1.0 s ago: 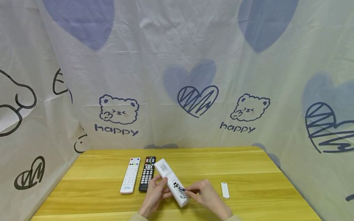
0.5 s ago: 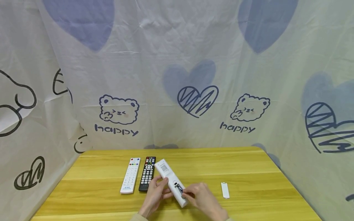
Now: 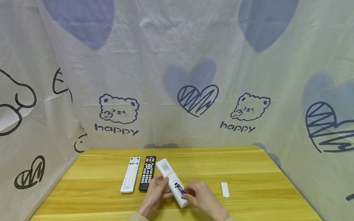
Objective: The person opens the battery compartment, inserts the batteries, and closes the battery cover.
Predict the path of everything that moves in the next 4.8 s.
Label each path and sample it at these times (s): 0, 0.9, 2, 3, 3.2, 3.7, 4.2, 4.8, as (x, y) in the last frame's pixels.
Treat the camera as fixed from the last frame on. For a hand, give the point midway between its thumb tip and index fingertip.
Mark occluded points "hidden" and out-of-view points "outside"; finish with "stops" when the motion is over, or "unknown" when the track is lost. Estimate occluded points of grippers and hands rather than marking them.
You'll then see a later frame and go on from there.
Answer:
blue and silver battery: hidden hidden hidden (203, 188) (203, 188) (204, 186) (201, 185) (191, 177)
right hand: (181, 191) (185, 192) (185, 191) (199, 182) (198, 184) (200, 185) (199, 182) (190, 174)

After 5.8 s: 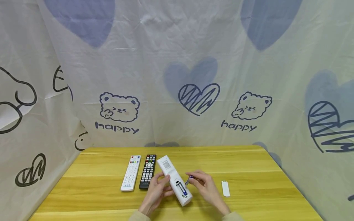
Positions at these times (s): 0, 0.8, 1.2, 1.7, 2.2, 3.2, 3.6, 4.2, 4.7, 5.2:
blue and silver battery: (183, 188) hidden hidden hidden hidden hidden hidden (186, 195) stops
blue and silver battery: (189, 180) (181, 186) (180, 185) (181, 188) (182, 191) stops
right hand: (185, 173) (179, 181) (177, 183) (178, 183) (179, 182) (180, 182) (181, 183) (182, 181) (180, 179) (179, 177)

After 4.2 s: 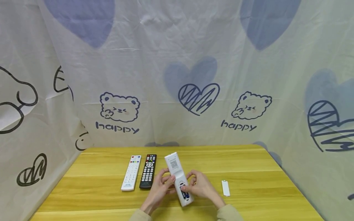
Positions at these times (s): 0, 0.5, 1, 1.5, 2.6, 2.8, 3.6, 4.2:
right hand: (182, 181) (180, 179) (179, 176) (180, 177) (223, 180) (222, 181) (219, 176) (217, 179)

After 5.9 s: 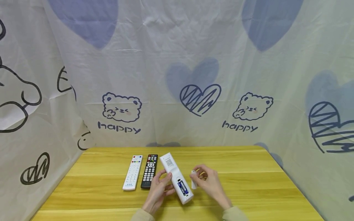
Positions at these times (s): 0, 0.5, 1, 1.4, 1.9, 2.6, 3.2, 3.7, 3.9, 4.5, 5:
white battery cover: (194, 180) (189, 181) (186, 186) (185, 189) (185, 189) (186, 190) (186, 189) (186, 190) (186, 191) (188, 189) (187, 188)
left hand: (170, 168) (171, 168) (171, 168) (172, 168) (172, 168) (173, 169) (174, 169) (175, 169) (175, 169) (176, 170) (178, 171)
right hand: (190, 171) (184, 173) (181, 177) (180, 180) (180, 181) (180, 182) (180, 181) (182, 180) (183, 177) (185, 173) (182, 174)

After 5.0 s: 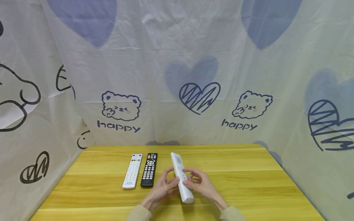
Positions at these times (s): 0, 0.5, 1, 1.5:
white remote control with QR label: (182, 178) (174, 175) (173, 172) (170, 171)
right hand: (182, 173) (185, 172) (188, 174) (189, 176)

